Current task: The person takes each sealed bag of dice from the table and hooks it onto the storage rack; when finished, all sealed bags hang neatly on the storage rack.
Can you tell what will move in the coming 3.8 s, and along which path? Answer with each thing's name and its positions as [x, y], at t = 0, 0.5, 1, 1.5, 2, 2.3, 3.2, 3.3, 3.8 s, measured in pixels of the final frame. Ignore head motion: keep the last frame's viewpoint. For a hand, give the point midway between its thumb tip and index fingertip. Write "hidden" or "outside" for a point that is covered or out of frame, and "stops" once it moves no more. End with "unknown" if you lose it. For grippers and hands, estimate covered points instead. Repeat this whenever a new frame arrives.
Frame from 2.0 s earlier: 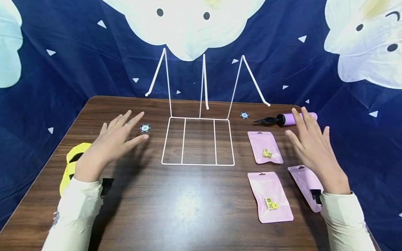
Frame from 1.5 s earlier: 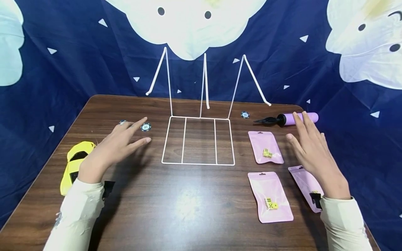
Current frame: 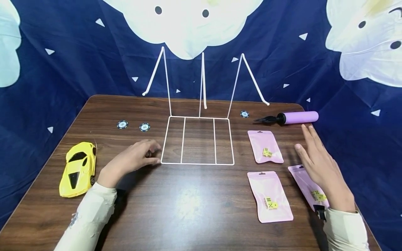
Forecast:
left hand: [154, 155] [155, 158] [157, 159] [157, 160] [156, 160] [156, 160] [156, 162] stops
right hand: [297, 134] [301, 137] [302, 143] [308, 150] [314, 158] [318, 164] [327, 178] [327, 179] [327, 183]

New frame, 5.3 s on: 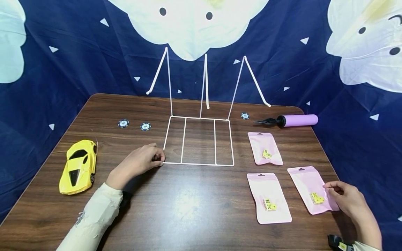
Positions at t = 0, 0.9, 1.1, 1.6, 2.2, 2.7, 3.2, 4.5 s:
pink sealed bag of yellow dice: [312, 190] [313, 192] [312, 192] [311, 188] [312, 181] [314, 177] [319, 167] [313, 154]
right hand: [325, 189] [324, 190] [324, 188] [325, 185] [327, 180] [329, 177] [337, 171] [333, 157]

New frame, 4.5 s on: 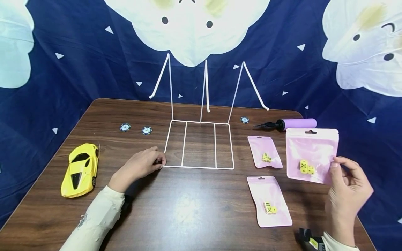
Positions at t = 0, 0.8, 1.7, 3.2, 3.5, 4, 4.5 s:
pink sealed bag of yellow dice: [312, 155] [311, 149] [305, 144] [287, 151] [282, 149] [270, 148] [256, 146]
right hand: [331, 159] [330, 154] [321, 150] [302, 159] [296, 158] [284, 156] [271, 153]

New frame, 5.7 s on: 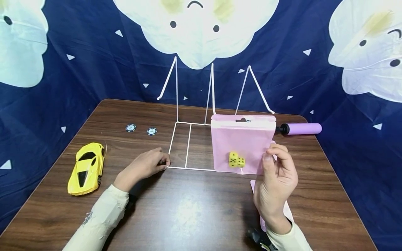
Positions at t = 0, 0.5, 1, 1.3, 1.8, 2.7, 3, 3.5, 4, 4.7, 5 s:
pink sealed bag of yellow dice: [242, 144] [232, 143] [228, 143] [225, 142] [222, 140] [212, 137] [207, 135] [196, 132] [182, 131] [167, 127] [163, 125]
left hand: [161, 168] [163, 169] [158, 164] [153, 161] [145, 154] [117, 143] [112, 141] [107, 137] stops
right hand: [260, 150] [252, 147] [248, 146] [246, 145] [243, 145] [233, 140] [227, 139] [217, 135] [202, 134] [188, 129] [184, 127]

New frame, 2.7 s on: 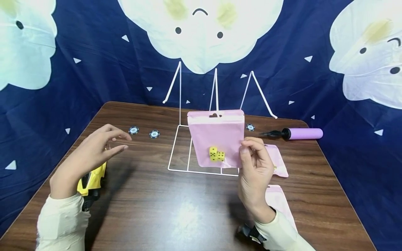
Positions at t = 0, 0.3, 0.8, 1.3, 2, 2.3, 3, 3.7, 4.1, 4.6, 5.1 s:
pink sealed bag of yellow dice: [217, 139] [212, 137] [201, 134] [187, 133] [172, 129] [169, 127] [170, 127] [171, 109] stops
left hand: [121, 144] [116, 142] [111, 139] [110, 141] [111, 141] [110, 141] [110, 143] [114, 143] [116, 142] [122, 143] [129, 146]
right hand: [236, 143] [231, 141] [220, 138] [206, 136] [192, 131] [188, 129] [186, 129] [194, 128] [197, 129] [201, 129] [208, 131]

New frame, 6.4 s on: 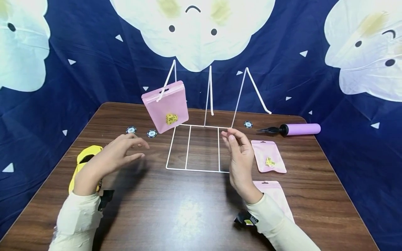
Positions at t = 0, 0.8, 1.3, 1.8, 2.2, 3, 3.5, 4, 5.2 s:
left hand: [140, 153] [147, 158] [152, 162] [154, 163] [155, 163] [157, 166] [160, 168] stops
right hand: [224, 133] [235, 135] [242, 138] [248, 143] [256, 146] [264, 152] [269, 157] [272, 161] [282, 170]

